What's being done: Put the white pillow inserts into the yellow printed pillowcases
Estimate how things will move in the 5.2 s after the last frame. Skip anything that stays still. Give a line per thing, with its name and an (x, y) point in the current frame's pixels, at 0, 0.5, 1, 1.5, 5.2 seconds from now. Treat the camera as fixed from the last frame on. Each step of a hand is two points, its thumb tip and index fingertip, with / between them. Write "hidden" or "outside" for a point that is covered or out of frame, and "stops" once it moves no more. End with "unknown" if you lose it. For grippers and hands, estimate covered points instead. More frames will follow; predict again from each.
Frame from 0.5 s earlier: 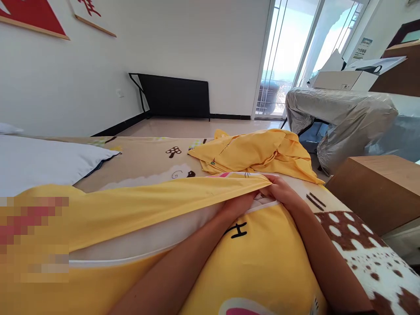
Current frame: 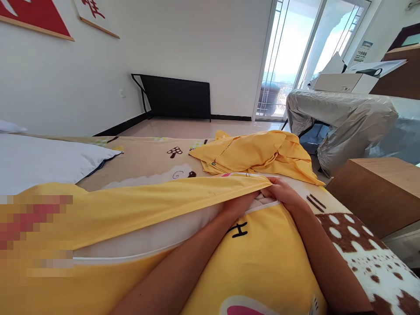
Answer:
yellow rabbit-print pillowcase: (172, 240) (172, 240) (175, 240) (175, 243) outside
left hand: (260, 188)/(258, 180) (258, 186)/(254, 180) (258, 185)/(255, 179) (266, 193)/(269, 188) unknown
right hand: (261, 190)/(265, 190) (261, 191)/(262, 189) (262, 191)/(262, 191) (277, 178)/(270, 183) (331, 123)/(329, 150)

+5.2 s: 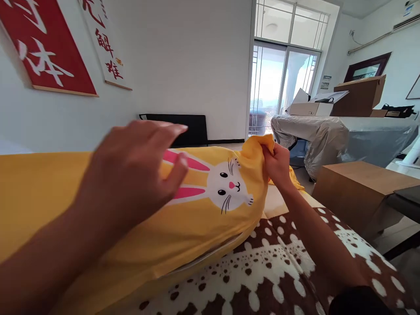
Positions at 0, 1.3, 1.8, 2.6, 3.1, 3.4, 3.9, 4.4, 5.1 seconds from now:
yellow rabbit-print pillowcase: (141, 223) (204, 197) (201, 196) (200, 195) (202, 195) (201, 196) (201, 195) (198, 197) (202, 190)
left hand: (211, 152)/(209, 123) (295, 145)/(274, 150) (285, 147)/(271, 152) (274, 172)/(267, 164) (277, 172)/(266, 164) (272, 171)/(268, 167) (264, 165)/(267, 163) (276, 175)/(271, 173) (280, 151)/(267, 160)
right hand: (262, 146)/(267, 158) (278, 164)/(275, 167) (281, 164)/(276, 162) (276, 170)/(272, 168) (282, 167)/(276, 169) (281, 168)/(276, 168) (280, 166)/(275, 168) (277, 169)/(275, 170) (262, 173)/(263, 176)

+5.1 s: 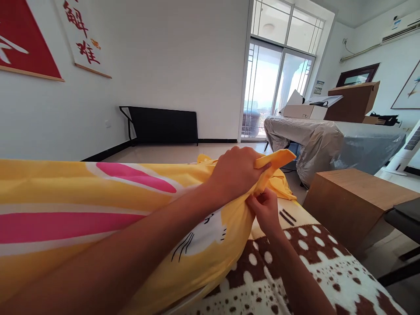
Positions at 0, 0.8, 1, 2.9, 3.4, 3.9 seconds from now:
yellow rabbit-print pillowcase: (141, 229) (141, 231) (134, 239) (69, 218) (87, 233) hidden
white pillow insert: hidden hidden hidden (87, 293) (111, 303) hidden
left hand: (271, 165)/(252, 177) (227, 175)/(205, 160) (211, 193)/(187, 189) (79, 123)/(23, 114) (130, 169)/(79, 189) unknown
right hand: (246, 193)/(248, 194) (259, 182)/(255, 183) (261, 183)/(255, 182) (229, 226)/(232, 230) unknown

